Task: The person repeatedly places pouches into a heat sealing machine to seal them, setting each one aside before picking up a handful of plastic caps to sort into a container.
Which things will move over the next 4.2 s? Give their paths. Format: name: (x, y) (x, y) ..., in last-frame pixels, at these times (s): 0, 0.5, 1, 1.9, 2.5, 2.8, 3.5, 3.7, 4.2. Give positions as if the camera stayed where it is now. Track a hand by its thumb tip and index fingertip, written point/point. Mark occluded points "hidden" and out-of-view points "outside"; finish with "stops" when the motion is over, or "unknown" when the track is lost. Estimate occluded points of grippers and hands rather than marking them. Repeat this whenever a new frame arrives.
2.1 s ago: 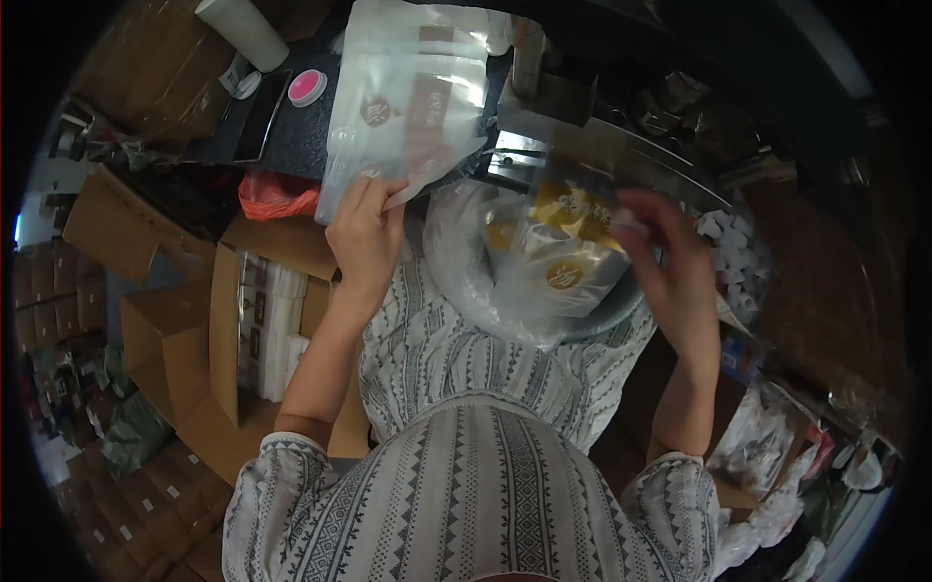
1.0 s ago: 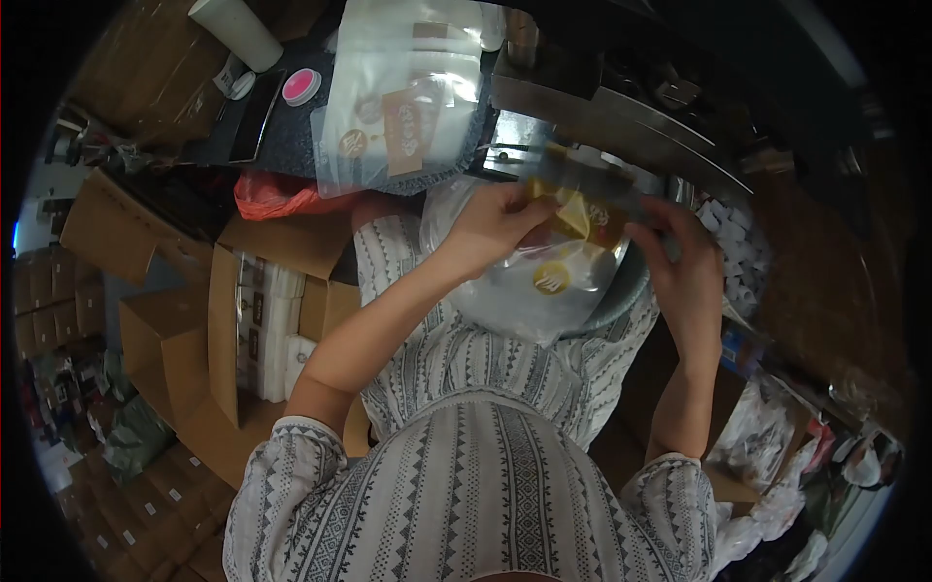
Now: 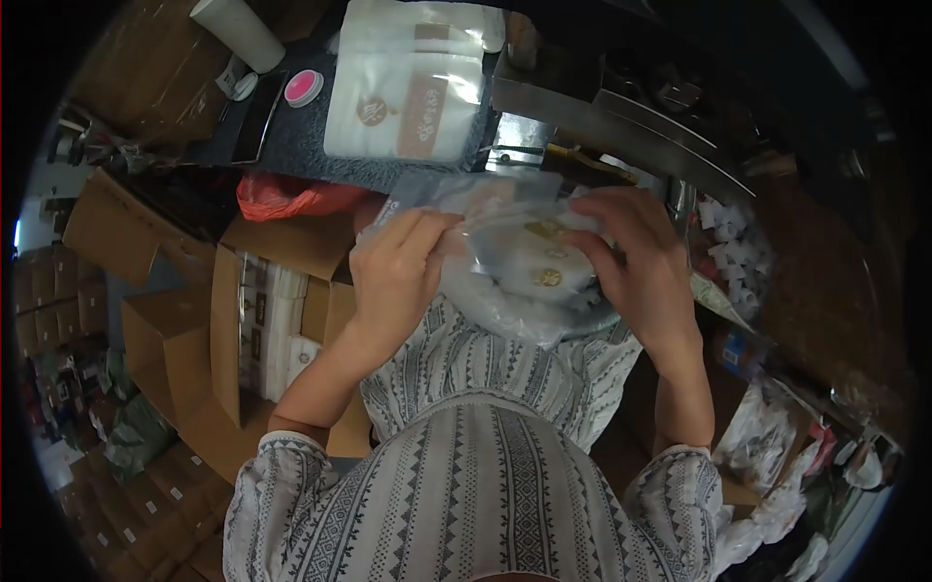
clear pouch with yellow label: (473, 233) (564, 247) (566, 242) hidden hidden hidden hidden hidden hidden
clear pouch with yellow label: (402, 102) (402, 102) (397, 124) (537, 265) (563, 265) (568, 249) (568, 249) hidden hidden
clear pouch with yellow label: hidden hidden hidden (406, 107) (406, 107) (406, 107) (448, 211) (498, 244) (565, 249)
white plastic spout: hidden hidden (700, 237) (604, 224) (594, 168) (594, 170) (594, 174) hidden hidden
white plastic spout: hidden hidden hidden hidden hidden hidden (674, 227) (593, 247) hidden
left hand: (442, 237)/(450, 222) (566, 204)/(561, 220) (398, 195)/(393, 181) (505, 259)/(508, 250) (561, 223)/(557, 235) (525, 169)/(515, 170) (431, 229)/(442, 214) (468, 255)/(483, 243) (574, 199)/(566, 219)
right hand: (582, 231)/(587, 194) (666, 237)/(673, 205) (697, 246)/(696, 223) (599, 240)/(610, 229) (662, 228)/(676, 211) (714, 252)/(721, 235) (685, 242)/(691, 215) (603, 252)/(606, 220) (698, 223)/(704, 215)

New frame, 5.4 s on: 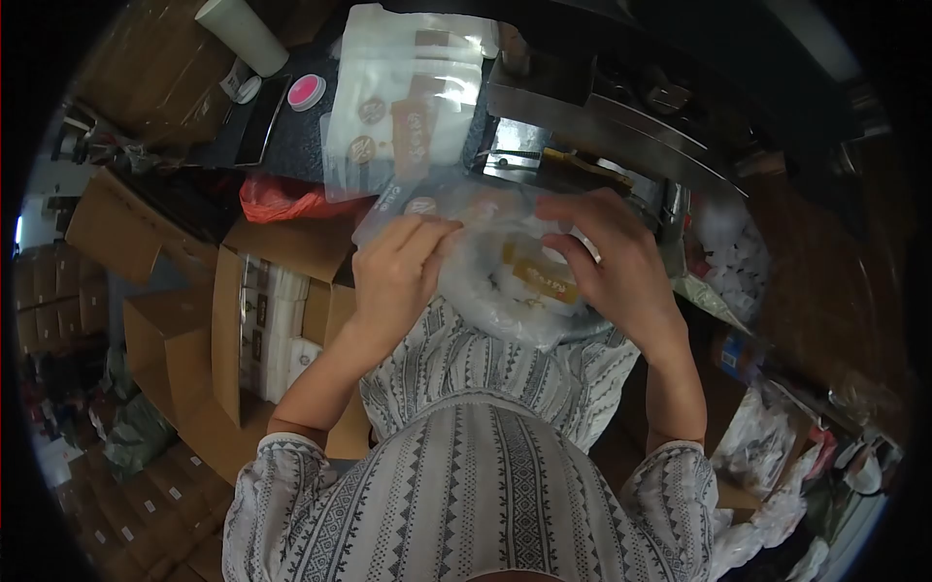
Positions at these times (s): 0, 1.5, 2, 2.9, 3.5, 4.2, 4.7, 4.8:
clear pouch with yellow label: (393, 140) (536, 276) (549, 296) (549, 296) (549, 296) hidden hidden hidden
clear pouch with yellow label: hidden (405, 104) (405, 102) (402, 135) (504, 256) (562, 244) hidden hidden
clear pouch with yellow label: hidden hidden hidden hidden (405, 138) (407, 146) (494, 246) (531, 279)
white plastic spout: hidden hidden hidden (701, 238) (582, 237) hidden hidden hidden
left hand: (442, 238)/(446, 222) (522, 259)/(520, 250) (460, 167)/(443, 130) (410, 172)/(404, 156) (510, 268)/(511, 261) (418, 190)/(411, 162) (481, 265)/(488, 255) (515, 263)/(516, 256)
right hand: (560, 234)/(554, 207) (587, 238)/(595, 199) (709, 237)/(711, 225) (702, 234)/(710, 223) (577, 261)/(577, 229) (702, 229)/(707, 213) (570, 245)/(562, 211) (590, 240)/(583, 205)

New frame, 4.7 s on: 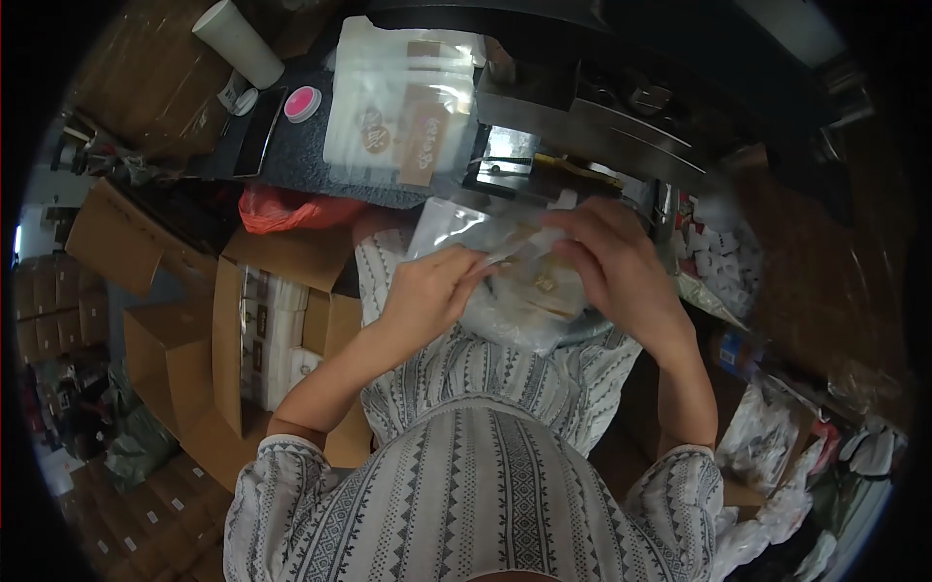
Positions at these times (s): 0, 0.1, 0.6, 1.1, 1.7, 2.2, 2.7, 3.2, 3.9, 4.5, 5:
clear pouch with yellow label: (488, 250) (525, 282) (559, 251) hidden hidden hidden hidden hidden hidden hidden hidden
clear pouch with yellow label: (400, 128) (400, 128) (406, 133) (465, 247) (552, 263) (562, 253) hidden hidden hidden hidden hidden
clear pouch with yellow label: hidden hidden hidden hidden hidden hidden hidden (386, 153) (456, 249) (558, 250) (553, 244)
left hand: (476, 269)/(482, 260) (509, 267)/(510, 260) (457, 169)/(437, 144) (450, 256)/(451, 247) (567, 206)/(565, 216) (426, 96)/(413, 87) (432, 125)/(404, 89) (407, 212)/(408, 179) (473, 277)/(475, 267) (554, 216)/(555, 229) (565, 206)/(572, 213)
right hand: (561, 247)/(552, 214) (582, 241)/(573, 208) (684, 239)/(681, 231) (545, 242)/(551, 213) (617, 250)/(625, 227) (518, 289)/(526, 257) (527, 327)/(527, 309) (695, 250)/(692, 234) (562, 269)/(555, 247) (623, 263)/(627, 231) (571, 304)/(576, 290)

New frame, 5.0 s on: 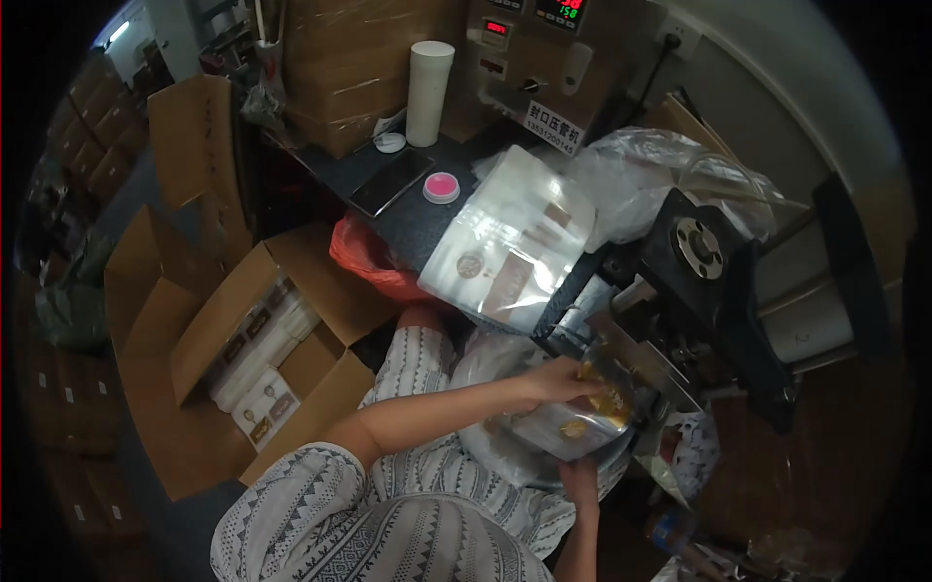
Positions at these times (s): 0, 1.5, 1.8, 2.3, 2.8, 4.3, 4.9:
bunch of spouted pouches: hidden (530, 414) (547, 441) (508, 453) (477, 416) (442, 290) (468, 190)
left hand: (605, 385)/(603, 391) (473, 469)/(480, 465) (483, 451)/(501, 451) (459, 440)/(484, 435) (433, 411)/(450, 402) (408, 279)/(413, 272) (442, 171)/(394, 146)
right hand: (558, 455)/(564, 445) (541, 416)/(559, 400) (577, 458)/(601, 436) (512, 470)/(557, 427) (516, 479)/(573, 446) (513, 503)/(583, 443) (575, 461)/(594, 447)

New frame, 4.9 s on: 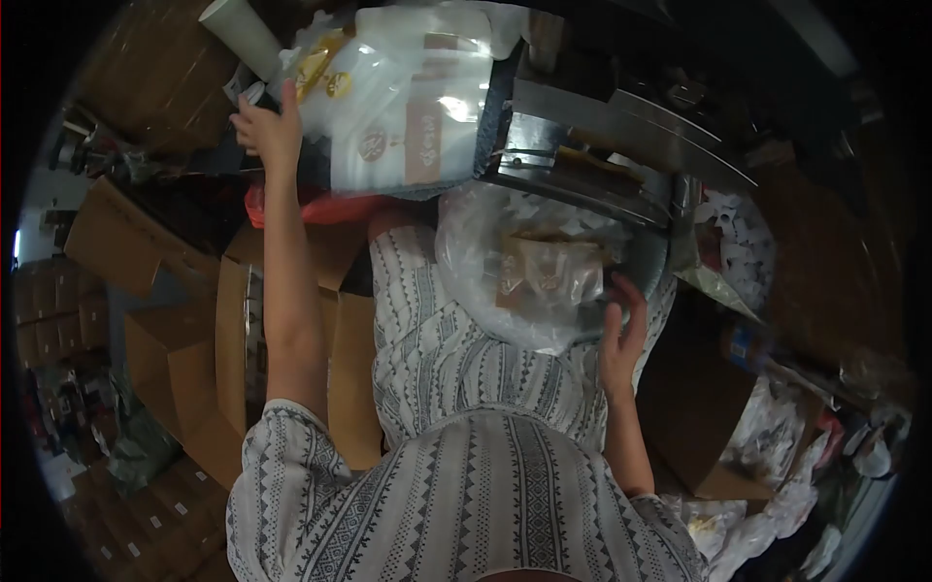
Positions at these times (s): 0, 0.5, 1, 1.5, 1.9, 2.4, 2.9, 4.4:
bunch of spouted pouches: (335, 80) (315, 83) stops
bunch of spouted pouches: (553, 274) (554, 277) (515, 321) (458, 346) (471, 312) (451, 284) (494, 342) (502, 390)
left hand: (293, 83)/(239, 100) (521, 290)/(521, 258) (445, 279)/(503, 282) (438, 274)/(474, 286) (444, 269)/(470, 272) (438, 283)/(450, 275) (470, 349)/(488, 336) (457, 383)/(485, 373)
right hand: (604, 305)/(620, 280) (566, 292)/(575, 279) (557, 355)/(559, 350) (514, 370)/(522, 366) (538, 332)/(527, 325) (563, 270)/(574, 255) (584, 268)/(586, 255) (559, 240)/(561, 209)

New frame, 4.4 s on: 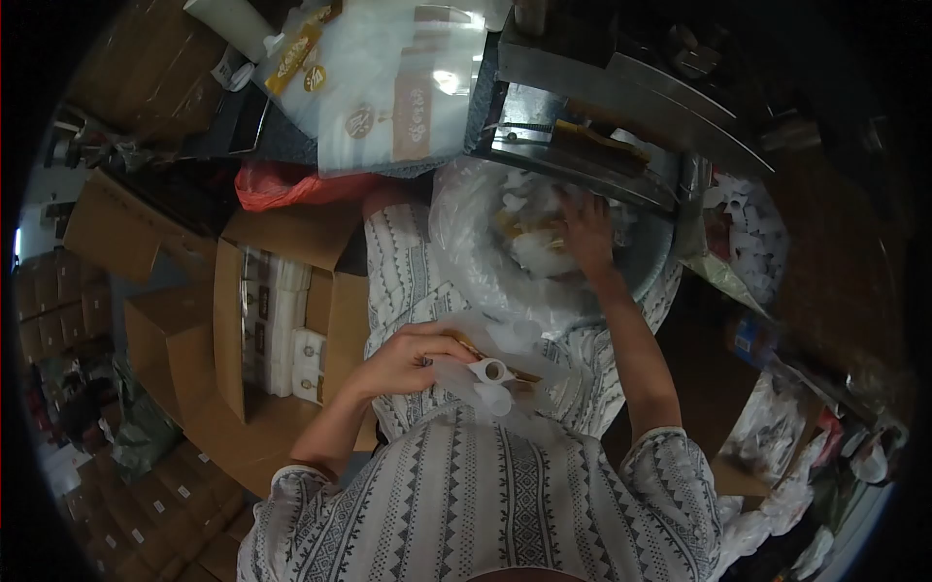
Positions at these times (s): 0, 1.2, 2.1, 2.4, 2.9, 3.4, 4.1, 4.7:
bunch of spouted pouches: (492, 378) (460, 380) (455, 383) (450, 320) (274, 79) (328, 22) (312, 48) (312, 48)
clear spouted pouch with label: hidden hidden hidden hidden hidden hidden (357, 118) (337, 163)
left hand: (446, 369)/(475, 361) (435, 377)/(446, 365) (430, 382)/(447, 372) (407, 335)/(416, 321) (271, 83)/(281, 71) (323, 17)/(303, 16) (354, 213)/(359, 208) (318, 199)/(303, 184)
right hand: (560, 220)/(561, 188) (551, 213)/(587, 189) (566, 262)/(563, 251) (503, 290)/(514, 255) (433, 105)/(439, 60) (503, 292)/(501, 281) (641, 306)/(649, 299) (640, 285)/(651, 279)

